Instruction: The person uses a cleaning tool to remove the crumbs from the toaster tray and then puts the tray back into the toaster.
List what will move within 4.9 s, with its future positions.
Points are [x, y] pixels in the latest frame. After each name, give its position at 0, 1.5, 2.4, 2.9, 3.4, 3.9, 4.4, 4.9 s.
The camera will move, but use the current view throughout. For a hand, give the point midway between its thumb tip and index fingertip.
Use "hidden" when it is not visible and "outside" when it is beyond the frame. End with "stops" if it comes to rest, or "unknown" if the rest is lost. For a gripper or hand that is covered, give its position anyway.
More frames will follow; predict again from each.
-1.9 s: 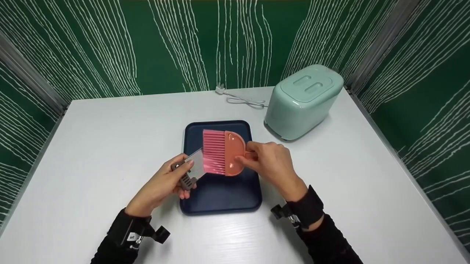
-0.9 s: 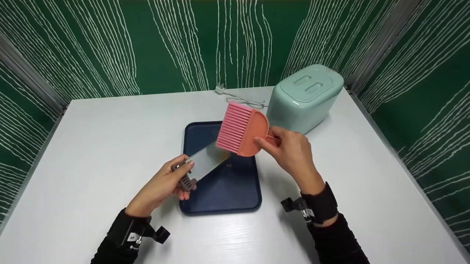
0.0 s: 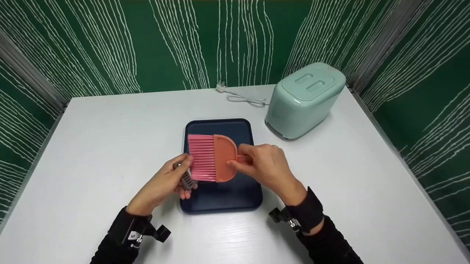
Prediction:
gray metal crumb tray: [188, 179] [205, 161] [195, 175] [196, 175] [205, 165] [203, 163] [203, 161] [199, 164]
orange brush with pink bristles: [215, 158] [249, 132] [219, 146] [219, 148] [238, 138] [249, 136] [253, 139] [234, 141]
right hand: [247, 162] [276, 141] [249, 153] [249, 154] [266, 146] [276, 144] [279, 145] [264, 148]

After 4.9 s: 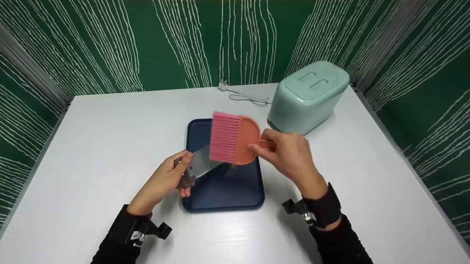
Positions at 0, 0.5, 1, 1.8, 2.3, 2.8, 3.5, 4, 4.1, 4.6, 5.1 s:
gray metal crumb tray: [201, 163] [188, 175] [197, 163] [205, 157] [205, 158] [204, 158] [205, 157] [206, 159] [206, 158] [205, 156] [202, 154]
orange brush with pink bristles: [236, 139] [217, 156] [227, 148] [247, 137] [250, 125] [243, 134] [252, 127] [249, 129] [249, 130] [249, 137] [253, 142]
right hand: [266, 146] [251, 160] [259, 153] [277, 143] [277, 136] [272, 143] [279, 136] [276, 138] [277, 140] [276, 145] [283, 150]

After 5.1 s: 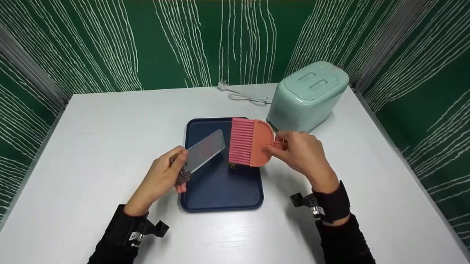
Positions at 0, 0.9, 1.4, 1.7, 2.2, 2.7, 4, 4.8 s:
orange brush with pink bristles: [252, 142] [233, 178] [237, 172] [240, 168] [244, 164] [246, 163] stops
left hand: [199, 157] [204, 160] [208, 163] stops
right hand: [282, 150] [265, 175] [267, 171] [271, 168] [276, 164] stops

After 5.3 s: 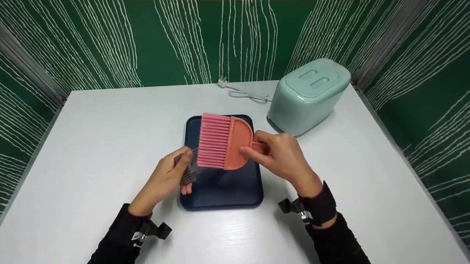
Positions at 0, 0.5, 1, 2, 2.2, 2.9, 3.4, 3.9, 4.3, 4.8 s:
gray metal crumb tray: [192, 166] [191, 170] [203, 156] [209, 149] [208, 150] [208, 153] [206, 152] [206, 154] [206, 150] [205, 149]
orange brush with pink bristles: [227, 142] [220, 152] [238, 136] [225, 157] [231, 152] [249, 127] [245, 134] [241, 132] [249, 130] [246, 129]
right hand: [259, 150] [253, 155] [269, 144] [257, 153] [264, 149] [281, 132] [281, 137] stops

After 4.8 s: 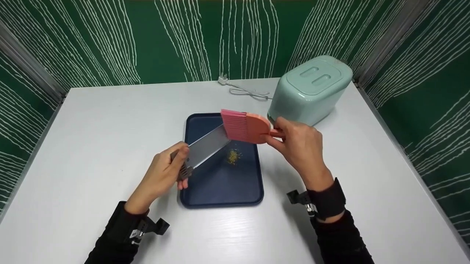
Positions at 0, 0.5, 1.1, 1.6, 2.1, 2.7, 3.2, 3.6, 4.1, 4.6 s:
orange brush with pink bristles: [247, 127] [251, 140] [239, 160] [245, 151] [245, 152] [241, 142] [241, 145] [241, 151] [243, 146] [241, 153]
left hand: [200, 153] [200, 152] [206, 157] [208, 161] [205, 155] stops
right hand: [279, 136] [283, 148] [272, 161] [275, 156] [276, 155] [272, 149] [273, 151] [274, 155] [275, 152] [275, 157]

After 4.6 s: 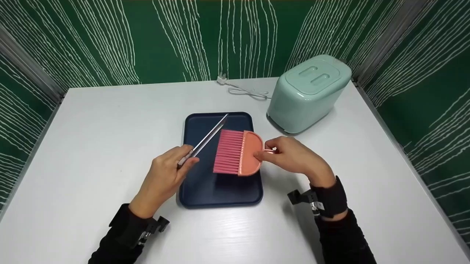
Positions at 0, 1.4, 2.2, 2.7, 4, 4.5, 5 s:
orange brush with pink bristles: [240, 153] [240, 152] [239, 137] [241, 137] [242, 128] [240, 127] [239, 132]
right hand: [274, 156] [274, 155] [271, 146] [273, 145] [278, 140] [275, 141] [274, 144]

